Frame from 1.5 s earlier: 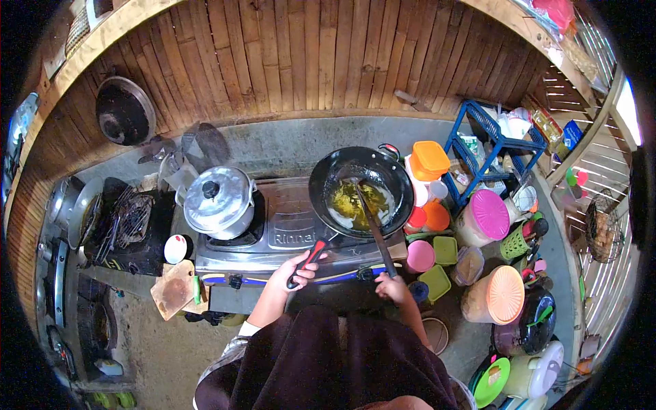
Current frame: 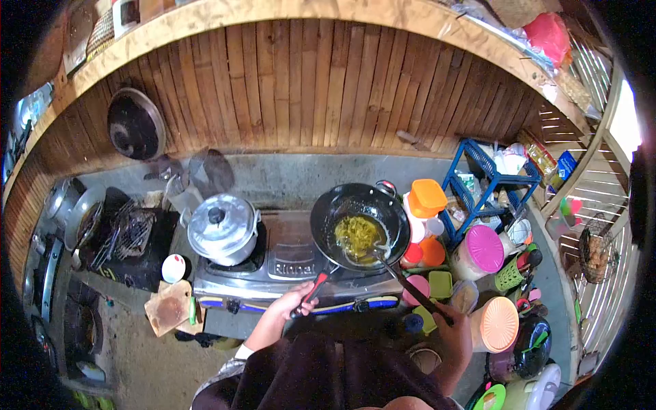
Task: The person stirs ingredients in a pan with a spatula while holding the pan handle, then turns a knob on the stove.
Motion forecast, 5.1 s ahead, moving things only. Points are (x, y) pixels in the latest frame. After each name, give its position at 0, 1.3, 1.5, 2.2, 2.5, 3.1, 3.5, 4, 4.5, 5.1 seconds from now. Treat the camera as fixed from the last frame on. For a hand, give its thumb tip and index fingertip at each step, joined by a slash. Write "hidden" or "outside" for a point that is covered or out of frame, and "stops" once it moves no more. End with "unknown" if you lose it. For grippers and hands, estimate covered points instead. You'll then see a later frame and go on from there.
long dark-handled spatula: (407, 285) (411, 278) (407, 276) (382, 262) (400, 271) (404, 276) (378, 257) (401, 275) (397, 271) (378, 259)
right hand: (434, 314)/(437, 303) (426, 300)/(429, 292) (423, 298)/(427, 290) (386, 295)/(393, 282) (417, 294)/(421, 288) (421, 294)/(424, 290) (387, 294)/(394, 280) (422, 294)/(425, 291) (419, 293)/(422, 290) (390, 291)/(397, 279)

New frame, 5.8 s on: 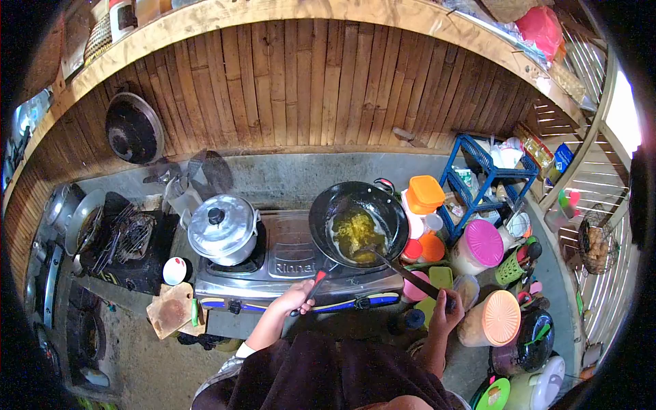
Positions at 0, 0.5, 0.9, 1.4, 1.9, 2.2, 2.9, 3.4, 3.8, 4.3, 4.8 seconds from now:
long dark-handled spatula: (407, 275) (383, 259) (383, 252) (406, 276) (396, 270) (376, 253) (375, 252) (380, 268) (392, 265) (378, 235) (401, 257)
left hand: (313, 278)/(318, 286) (313, 279)/(319, 286) (313, 278)/(316, 287) (313, 279)/(317, 286) (313, 279)/(318, 284) (313, 278)/(315, 286) (311, 280)/(324, 284) (316, 277)/(330, 284) (313, 276)/(314, 278) (303, 276)/(312, 280) (305, 280)/(309, 266)
right hand: (442, 288)/(441, 287) (400, 283)/(404, 275) (397, 280)/(400, 271) (432, 294)/(432, 291) (425, 292)/(424, 289) (400, 279)/(401, 273) (388, 281)/(394, 270) (408, 296)/(407, 279) (413, 290)/(410, 275) (393, 255)/(393, 239) (423, 278)/(420, 264)

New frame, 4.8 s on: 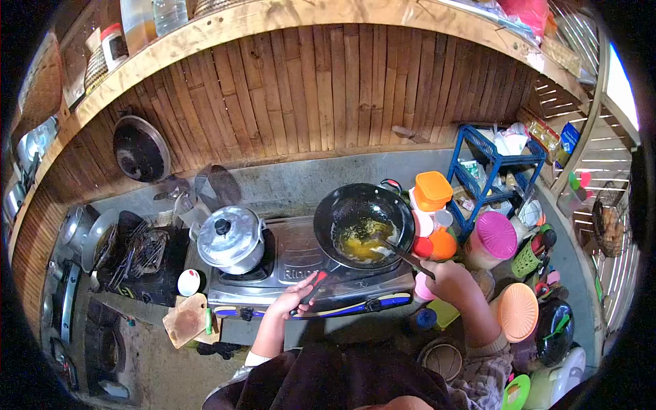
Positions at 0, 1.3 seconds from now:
long dark-handled spatula: (404, 255) (385, 241)
right hand: (428, 276)/(424, 261) (409, 264)/(407, 250)

